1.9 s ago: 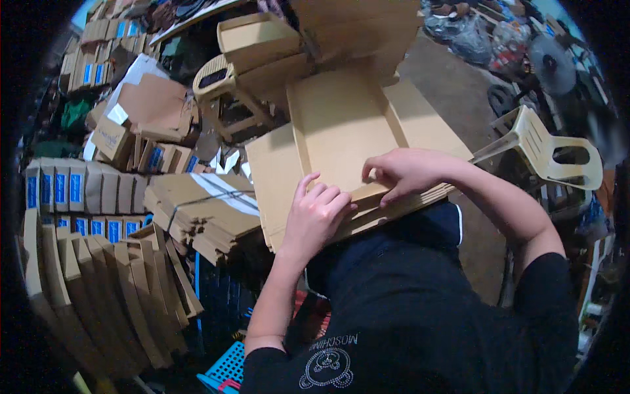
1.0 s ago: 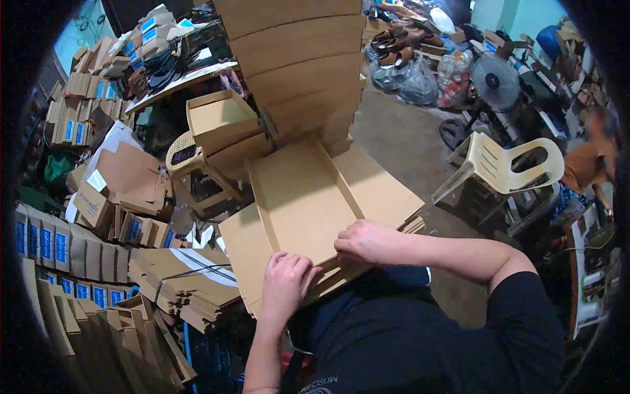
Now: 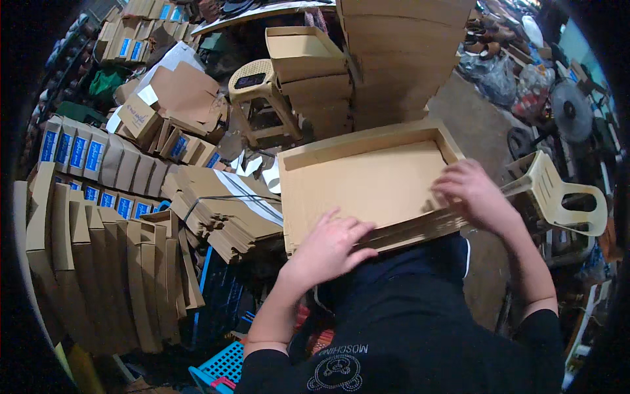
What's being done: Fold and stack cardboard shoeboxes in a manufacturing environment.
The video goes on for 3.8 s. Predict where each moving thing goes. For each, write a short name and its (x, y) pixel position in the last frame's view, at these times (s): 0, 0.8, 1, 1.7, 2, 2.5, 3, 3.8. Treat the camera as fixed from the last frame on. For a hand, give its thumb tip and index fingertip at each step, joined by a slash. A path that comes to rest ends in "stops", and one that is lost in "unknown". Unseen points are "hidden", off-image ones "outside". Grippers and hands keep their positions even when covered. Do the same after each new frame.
folded brown cardboard box lid: (366, 182) (390, 190) (392, 191) (372, 169) (371, 165) (374, 164) (370, 155) (367, 154)
left hand: (372, 251)/(369, 226) (322, 234)/(338, 225) (327, 248)/(342, 229) (362, 222)/(360, 215) (365, 223)/(369, 216) (372, 256)/(369, 212) (361, 203)/(354, 203) (362, 217)/(356, 215)
right hand: (446, 206)/(438, 196) (446, 204)/(437, 195) (460, 249)/(446, 227) (431, 207)/(423, 198) (426, 207)/(413, 197) (422, 243)/(416, 202) (406, 189)/(410, 182) (408, 209)/(404, 200)

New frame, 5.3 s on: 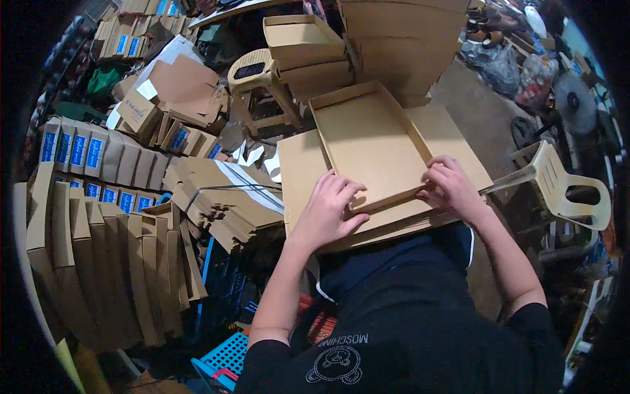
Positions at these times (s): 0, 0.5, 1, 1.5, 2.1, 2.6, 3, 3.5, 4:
folded brown cardboard box lid: (370, 148) (374, 153) (351, 149) (331, 111) hidden hidden hidden hidden hidden
left hand: (368, 215)/(356, 200) (356, 211)/(347, 196) (320, 179)/(314, 157) (357, 167)/(306, 133) (361, 172)/(335, 148) (362, 169)/(341, 145) (362, 169)/(341, 145) (362, 184)/(340, 156) (368, 236)/(357, 184)
right hand: (422, 194)/(427, 179) (425, 207)/(426, 196) (417, 221)/(417, 204) (392, 213)/(391, 186) unknown

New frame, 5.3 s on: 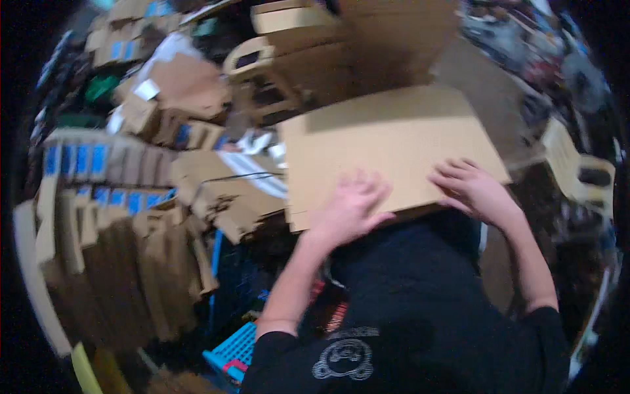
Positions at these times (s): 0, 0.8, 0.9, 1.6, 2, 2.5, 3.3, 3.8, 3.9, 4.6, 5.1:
creased brown cardboard lid blank: (389, 153) (385, 152) (385, 152) (391, 137) (177, 89) (397, 151) (395, 155) (388, 154) (386, 147) stops
left hand: (394, 214)/(391, 181) (404, 212)/(398, 178) (404, 212)/(398, 178) (398, 194)/(395, 165) (188, 208)/(154, 194) (320, 159)/(316, 132) (333, 181)/(329, 160) (282, 171)/(292, 158) (277, 166)/(269, 152) (355, 191)/(366, 180) (378, 237)/(369, 184)
right hand: (446, 205)/(440, 176) (494, 199)/(494, 140) (494, 196)/(495, 140) (538, 132)/(528, 114) (505, 135)/(519, 90) (466, 172)/(464, 148) (470, 165)/(469, 131) (489, 158)/(479, 154) (486, 150)/(484, 144) (459, 171)/(443, 162) (445, 223)/(437, 174)

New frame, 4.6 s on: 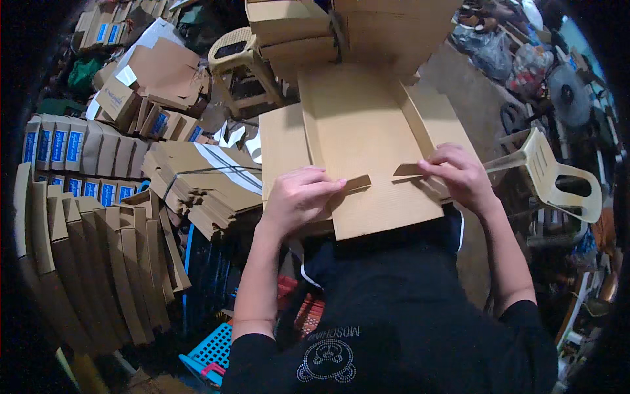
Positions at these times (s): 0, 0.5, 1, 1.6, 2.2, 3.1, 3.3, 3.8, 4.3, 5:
creased brown cardboard lid blank: (366, 143) (364, 142) (362, 132) (359, 126) (362, 125) (362, 127) (363, 131) (361, 132) (359, 134) (369, 132)
left hand: (330, 190)/(342, 179) (353, 237)/(345, 183) (350, 203)/(346, 187) (351, 175)/(339, 163) (355, 189)/(355, 184) (368, 202)/(365, 196) (372, 207)/(367, 200) (369, 209)/(368, 200) (367, 203)/(368, 199) (389, 206)/(395, 197)
right hand: (436, 171)/(420, 161) (422, 222)/(414, 173) (419, 191)/(414, 174) (406, 164)/(402, 147) (408, 183)/(399, 171) (397, 200)/(394, 182) (400, 206)/(391, 191) (402, 205)/(382, 192) (412, 197)/(410, 184) (409, 213)/(396, 186)

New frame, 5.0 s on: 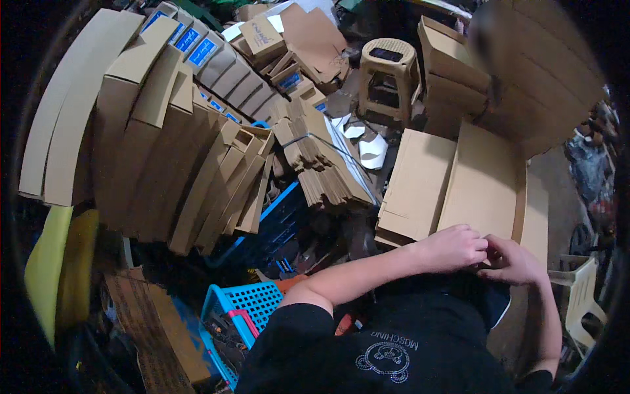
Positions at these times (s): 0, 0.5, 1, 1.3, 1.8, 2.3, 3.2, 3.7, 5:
left hand: (469, 260)/(476, 255) (467, 264)/(472, 256) (468, 266)/(468, 257) (466, 264)/(467, 255) (455, 260)/(456, 248) (447, 255)/(454, 230) (439, 250)/(433, 225) (450, 252)/(452, 221) (460, 253)/(450, 236)
right hand: (480, 273)/(482, 246) (472, 272)/(478, 254) (473, 275)/(482, 268) (480, 277)/(486, 270) (476, 276)/(484, 269) (473, 276)/(486, 252) (494, 273)/(490, 265) (482, 269)/(485, 248) (479, 267)/(483, 246)

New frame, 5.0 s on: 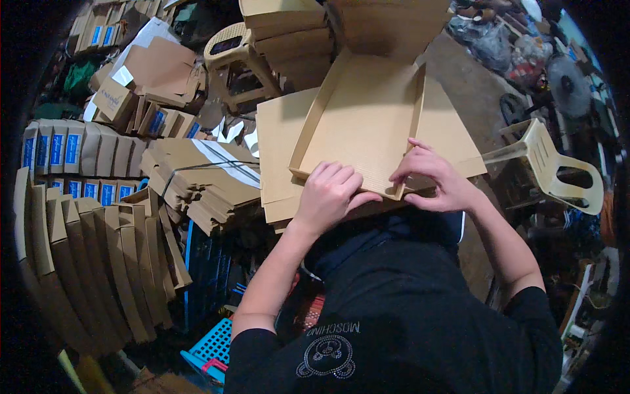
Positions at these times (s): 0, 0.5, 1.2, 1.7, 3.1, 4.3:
creased brown cardboard lid blank: (364, 120) (364, 120) (363, 120) (364, 120) (360, 140) (338, 155)
left hand: (376, 197)/(355, 186) (353, 185)/(331, 176) (349, 189)/(329, 179) (346, 190)/(331, 183) (309, 186)/(305, 176) (287, 195)/(299, 189)
right hand: (403, 202)/(396, 177) (404, 190)/(412, 184) (405, 189)/(409, 181) (405, 188)/(410, 180) (427, 185)/(423, 174) (437, 140)/(417, 117)

